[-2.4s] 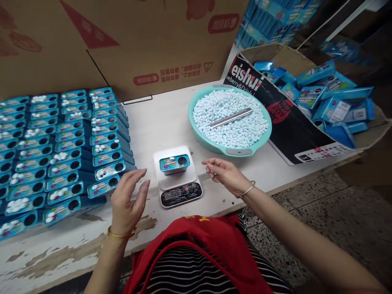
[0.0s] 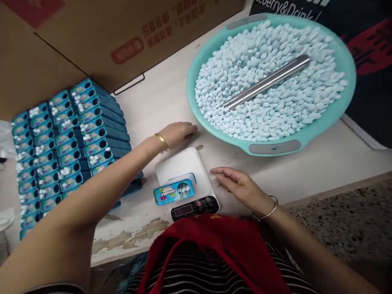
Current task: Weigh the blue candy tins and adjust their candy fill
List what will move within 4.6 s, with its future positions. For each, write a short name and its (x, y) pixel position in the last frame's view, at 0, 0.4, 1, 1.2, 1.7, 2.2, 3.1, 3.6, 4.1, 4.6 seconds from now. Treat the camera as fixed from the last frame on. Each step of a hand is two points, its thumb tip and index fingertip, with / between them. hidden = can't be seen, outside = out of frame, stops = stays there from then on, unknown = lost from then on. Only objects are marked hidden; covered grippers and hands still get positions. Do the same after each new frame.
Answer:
blue candy tin: (175, 191) (175, 191) (175, 191) (175, 191) (175, 191) (175, 191) (175, 191) (145, 128) (135, 63) (128, 69)
left hand: (191, 138)/(193, 137) (158, 170)/(158, 169) (159, 221)/(149, 194) (151, 221)/(144, 203) (150, 220)/(151, 207) (145, 221)/(149, 208) (160, 206)/(162, 198) (146, 134)/(146, 119) (137, 58)/(130, 41) (113, 217)/(106, 210)
right hand: (216, 176)/(209, 172) (236, 198)/(229, 192) (242, 212)/(236, 202) (238, 212)/(236, 208) (223, 215)/(228, 215) (218, 193)/(211, 183) (215, 215)/(220, 213) (212, 193)/(216, 195) unknown

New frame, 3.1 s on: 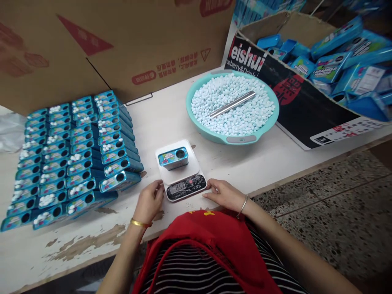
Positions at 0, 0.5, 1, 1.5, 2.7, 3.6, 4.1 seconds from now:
blue candy tin: (173, 158) (158, 124) (153, 88) stops
blue candy tin: (116, 182) (117, 183) (119, 184) (120, 185) (171, 156) stops
left hand: (160, 188)/(162, 183) (158, 128)/(159, 119) (155, 84)/(152, 75) (123, 190)/(117, 184) (140, 179)/(138, 174) (150, 176)/(150, 168) (180, 166)/(178, 151)
right hand: (206, 196)/(209, 194) (203, 173)/(206, 180) unknown

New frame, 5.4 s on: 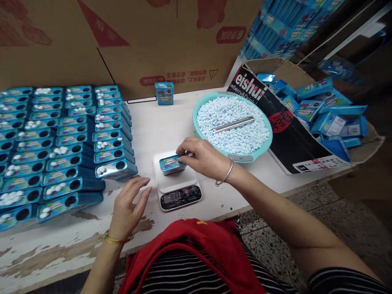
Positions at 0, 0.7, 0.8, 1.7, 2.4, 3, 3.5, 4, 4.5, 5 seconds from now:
blue candy tin: (172, 164) (172, 164) (172, 164) (182, 161) (173, 130) (178, 162) (178, 162) (180, 163) stops
left hand: (149, 189)/(152, 182) (148, 189)/(150, 184) (148, 188)/(150, 184) (172, 170)/(182, 159) (176, 138)/(169, 125) (172, 170)/(160, 146) (152, 165)/(146, 152) (177, 173)/(176, 156) (172, 175)/(183, 163) (173, 175)/(182, 162)
right hand: (179, 158)/(177, 158) (199, 144)/(197, 145) (196, 143)/(195, 146) (202, 155)/(197, 165) (214, 154)/(206, 161) (219, 166)/(212, 170) (221, 169)/(215, 171) (204, 169)/(198, 173) (199, 165)/(195, 168) (200, 164)/(197, 168)

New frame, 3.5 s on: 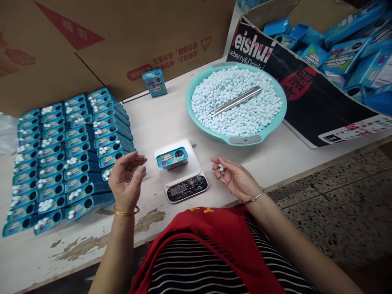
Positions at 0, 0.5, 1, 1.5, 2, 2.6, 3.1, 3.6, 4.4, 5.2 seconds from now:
blue candy tin: (172, 158) (174, 158) (173, 160) (174, 161) (171, 157) (171, 157) (170, 157) (154, 88) (156, 91) (156, 91)
blue candy tin: (108, 174) (108, 174) (108, 174) (108, 174) (108, 174) (108, 174) (108, 174) (116, 174) (127, 173) (173, 156)
left hand: (144, 167)/(136, 154) (173, 169)/(169, 152) (167, 172)/(174, 159) (169, 171)/(174, 158) (173, 166)/(166, 152) (144, 160)/(137, 143) (168, 164)/(165, 144) (152, 88)/(151, 82) (128, 179)/(128, 179) (152, 155)/(146, 146)
right hand: (220, 158)/(214, 161) (201, 161)/(196, 165) (195, 157)/(190, 162) (195, 157)/(192, 161) (211, 160)/(207, 160) (219, 164)/(217, 164) (217, 165)/(215, 166) (215, 160)/(209, 164) (215, 170)/(212, 169) (220, 175)/(218, 172)

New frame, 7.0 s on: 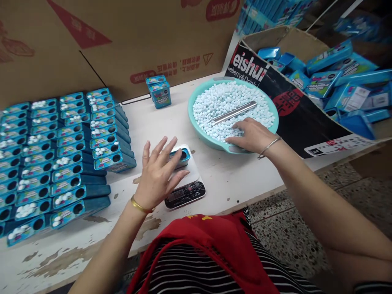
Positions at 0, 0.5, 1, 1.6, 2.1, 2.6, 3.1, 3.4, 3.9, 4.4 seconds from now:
blue candy tin: (179, 158) (179, 158) (179, 158) (179, 158) (179, 158) (179, 158) (172, 154) (158, 102) (162, 99) (162, 99)
blue candy tin: (111, 162) (111, 162) (111, 162) (111, 162) (111, 162) (111, 162) (111, 162) (111, 162) (111, 162) (149, 160)
left hand: (184, 170)/(184, 154) (139, 181)/(139, 174) (149, 184)/(150, 177) (155, 180)/(157, 173) (151, 183)/(153, 177) (151, 180)/(153, 176) (172, 162)/(166, 145) (158, 108)/(154, 100) (130, 138)/(125, 133) (149, 166)/(146, 168)
right hand: (227, 139)/(231, 129) (242, 126)/(237, 125) (230, 127)/(227, 130) (187, 146)/(183, 150) (197, 135)/(195, 133) (219, 146)/(221, 144) (203, 138)/(206, 145) (227, 137)/(226, 149) (234, 132)/(235, 135) (228, 137)/(223, 133)

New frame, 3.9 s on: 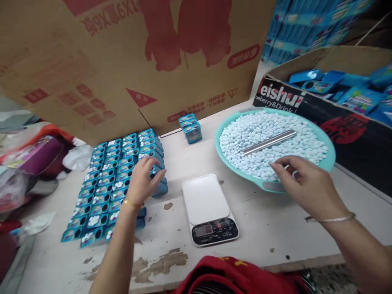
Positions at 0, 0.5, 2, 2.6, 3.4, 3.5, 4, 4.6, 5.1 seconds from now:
blue candy tin: (158, 185) (182, 191) (201, 194) (201, 194) (203, 192) (200, 183) (197, 133) (198, 140) (198, 140)
blue candy tin: (149, 176) (149, 176) (149, 176) (149, 176) (149, 176) (149, 176) (149, 176) (158, 177) (214, 192)
left hand: (168, 169)/(164, 164) (181, 196)/(179, 197) (179, 204)/(178, 197) (197, 204)/(191, 184) (209, 206)/(204, 181) (199, 186)/(198, 173) (194, 138)/(192, 129) (160, 183)/(159, 184) (218, 198)/(212, 196)
right hand: (271, 167)/(274, 169) (265, 170)/(259, 164) (215, 190)/(210, 189) (219, 186)/(216, 186) (231, 212)/(225, 213) (234, 215)/(230, 214) (236, 215)/(233, 214) (230, 229)/(224, 227) (252, 235)/(246, 228)

